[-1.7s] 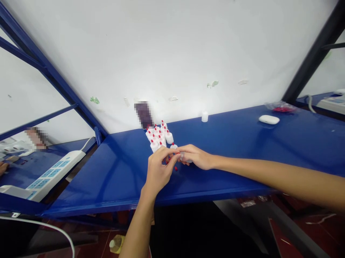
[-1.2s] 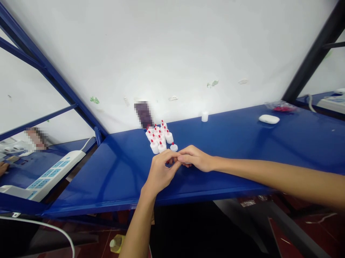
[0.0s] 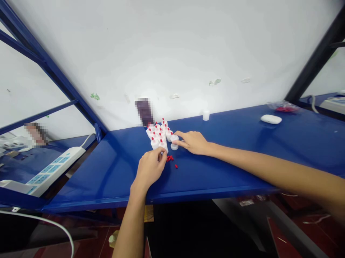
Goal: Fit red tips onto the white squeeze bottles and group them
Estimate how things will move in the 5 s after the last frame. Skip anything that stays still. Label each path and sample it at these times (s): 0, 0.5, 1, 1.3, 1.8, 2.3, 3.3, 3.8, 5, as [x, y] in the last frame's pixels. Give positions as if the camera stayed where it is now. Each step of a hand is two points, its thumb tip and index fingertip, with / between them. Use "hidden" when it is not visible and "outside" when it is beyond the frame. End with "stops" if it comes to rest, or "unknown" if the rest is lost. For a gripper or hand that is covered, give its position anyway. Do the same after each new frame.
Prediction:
white squeeze bottle: [206, 115] [206, 115] [206, 115] [206, 114] [207, 113] [207, 124] [190, 153] [194, 153] [197, 141]
left hand: [166, 153]/[167, 157] [163, 159]/[168, 158] [167, 160]/[172, 158] [167, 160]/[172, 157] [167, 159]/[172, 156] [170, 159]/[172, 159] [185, 155]/[185, 153] [189, 158]/[190, 158] [173, 136]/[171, 139]
right hand: [173, 143]/[175, 137] [182, 136]/[185, 133] [210, 100]/[208, 99] [205, 103]/[204, 103] [204, 107]/[204, 108] [203, 120]/[202, 122] [184, 158]/[182, 160] [183, 156]/[193, 162] [189, 134]/[191, 145]

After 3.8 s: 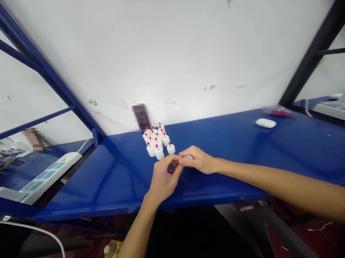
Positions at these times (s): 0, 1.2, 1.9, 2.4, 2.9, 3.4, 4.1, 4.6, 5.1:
white squeeze bottle: [188, 158] [190, 147] [186, 146] [184, 145] [185, 145] [184, 146] [186, 151] [186, 152] [187, 146]
left hand: [184, 163]/[185, 164] [169, 141]/[167, 144] [171, 159]/[176, 159] [173, 158]/[175, 160] [176, 156]/[178, 157] [174, 151]/[176, 151] [179, 155]/[181, 153] [178, 156]/[181, 153] [170, 152]/[168, 147]
right hand: [178, 161]/[189, 167] [184, 139]/[186, 150] [185, 146]/[180, 147] [184, 147]/[179, 146] [184, 147]/[179, 148] [184, 148]/[179, 147] [178, 153]/[181, 154] [178, 153]/[181, 155] [181, 145]/[184, 149]

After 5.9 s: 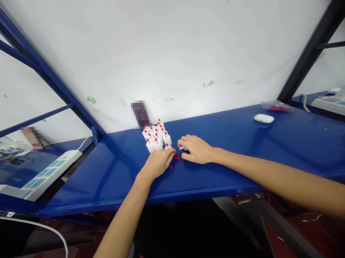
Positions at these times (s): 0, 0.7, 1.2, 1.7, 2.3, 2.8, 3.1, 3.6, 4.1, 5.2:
left hand: [174, 154]/[175, 154] [172, 156]/[179, 156] [176, 158]/[179, 158] [176, 157]/[175, 158] [175, 155]/[176, 154] [175, 153]/[174, 152] [177, 154]/[176, 153] [181, 157]/[178, 154] [179, 157]/[181, 154] [167, 145]/[168, 141]
right hand: [182, 154]/[182, 151] [182, 149]/[179, 150] [180, 149]/[178, 150] [182, 151]/[180, 153] [182, 151]/[180, 153] [181, 151]/[180, 153] [178, 153]/[181, 156] [176, 158]/[179, 164] [180, 155]/[180, 150] [184, 139]/[180, 137]

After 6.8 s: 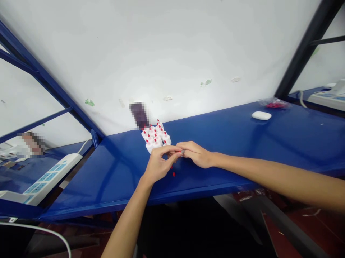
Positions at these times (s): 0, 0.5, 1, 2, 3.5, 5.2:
white squeeze bottle: [183, 153] [179, 147] [175, 142] [180, 148] [182, 152] [180, 182]
left hand: [181, 153]/[182, 151] [181, 152]/[183, 151] [171, 143]/[170, 142] [170, 167]/[176, 166] [180, 163]/[188, 164] [159, 157]/[162, 155]
right hand: [182, 154]/[181, 159] [178, 151]/[180, 156] [179, 143]/[176, 143] [180, 151]/[174, 148] [181, 151]/[177, 152] [179, 183]/[178, 182]

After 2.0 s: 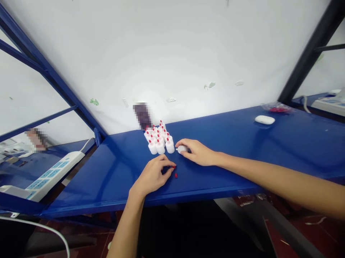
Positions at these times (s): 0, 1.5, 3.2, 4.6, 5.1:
white squeeze bottle: [182, 149] [185, 154] [182, 184] [177, 152] [162, 156]
left hand: [172, 169]/[178, 167] [182, 164]/[190, 165] [162, 157]/[164, 156] unknown
right hand: [182, 153]/[177, 149] [184, 153]/[180, 154] [181, 184]/[180, 184] [181, 155]/[175, 154] [164, 158]/[161, 158]

